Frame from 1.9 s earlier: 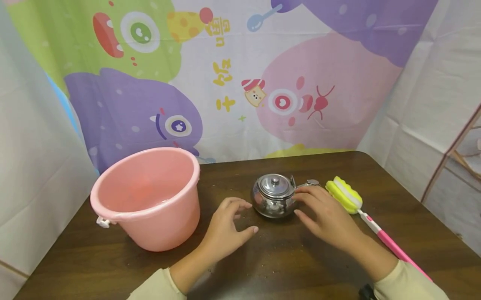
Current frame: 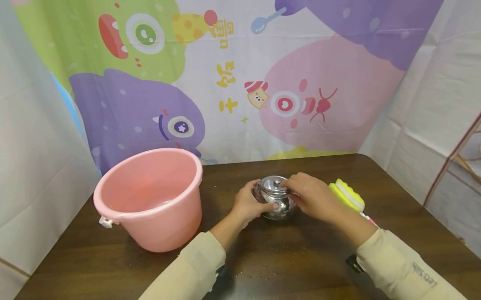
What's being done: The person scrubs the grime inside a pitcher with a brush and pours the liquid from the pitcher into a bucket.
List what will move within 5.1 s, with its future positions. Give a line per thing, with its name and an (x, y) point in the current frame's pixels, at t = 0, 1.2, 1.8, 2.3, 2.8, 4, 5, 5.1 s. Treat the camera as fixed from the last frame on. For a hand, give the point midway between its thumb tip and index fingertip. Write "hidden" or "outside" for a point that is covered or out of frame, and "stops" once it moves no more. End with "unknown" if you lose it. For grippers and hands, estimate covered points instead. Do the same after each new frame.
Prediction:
round steel teapot lid: (275, 185) (275, 185) (275, 185) (275, 185) (275, 185) (275, 185) (291, 201) (292, 204)
right hand: (282, 189) (277, 163) (274, 159) (274, 164) (272, 171) (271, 181) (286, 197) (287, 199)

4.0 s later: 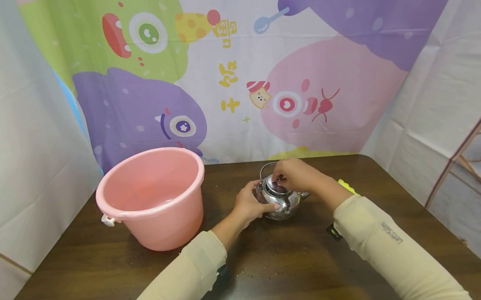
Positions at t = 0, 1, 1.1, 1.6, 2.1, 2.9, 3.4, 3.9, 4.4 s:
round steel teapot lid: (277, 185) (293, 201) (293, 204) (295, 220) (292, 247) (289, 257) stops
right hand: (273, 180) (288, 197) (288, 199) (289, 217) (286, 241) (283, 248) (276, 199) (268, 198) (272, 192)

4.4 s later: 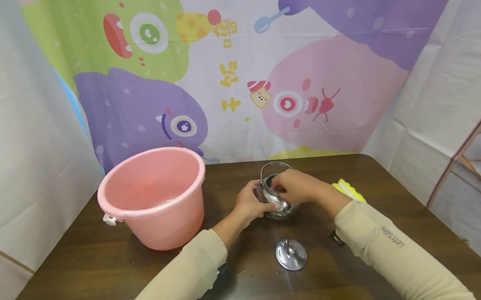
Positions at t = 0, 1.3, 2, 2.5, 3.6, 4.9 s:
steel strainer basket: (274, 184) (289, 187) (306, 205) (312, 223) (316, 230) (318, 230)
yellow sponge brush with pink handle: (349, 191) (349, 191) (349, 191) (349, 191) (349, 191) (373, 234)
right hand: (272, 192) (291, 197) (309, 214) (315, 228) (318, 223) (361, 227)

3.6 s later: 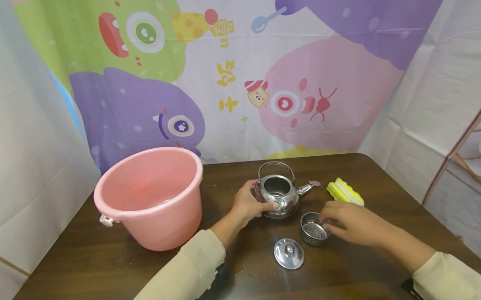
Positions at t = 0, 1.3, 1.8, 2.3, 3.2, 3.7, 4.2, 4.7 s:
yellow sponge brush with pink handle: (348, 193) (369, 232) (365, 218) (368, 180) (325, 134) (288, 144) (282, 158) (282, 159)
right hand: (315, 222) (358, 225) (351, 212) (349, 181) (309, 139) (278, 148) (274, 162) (272, 164)

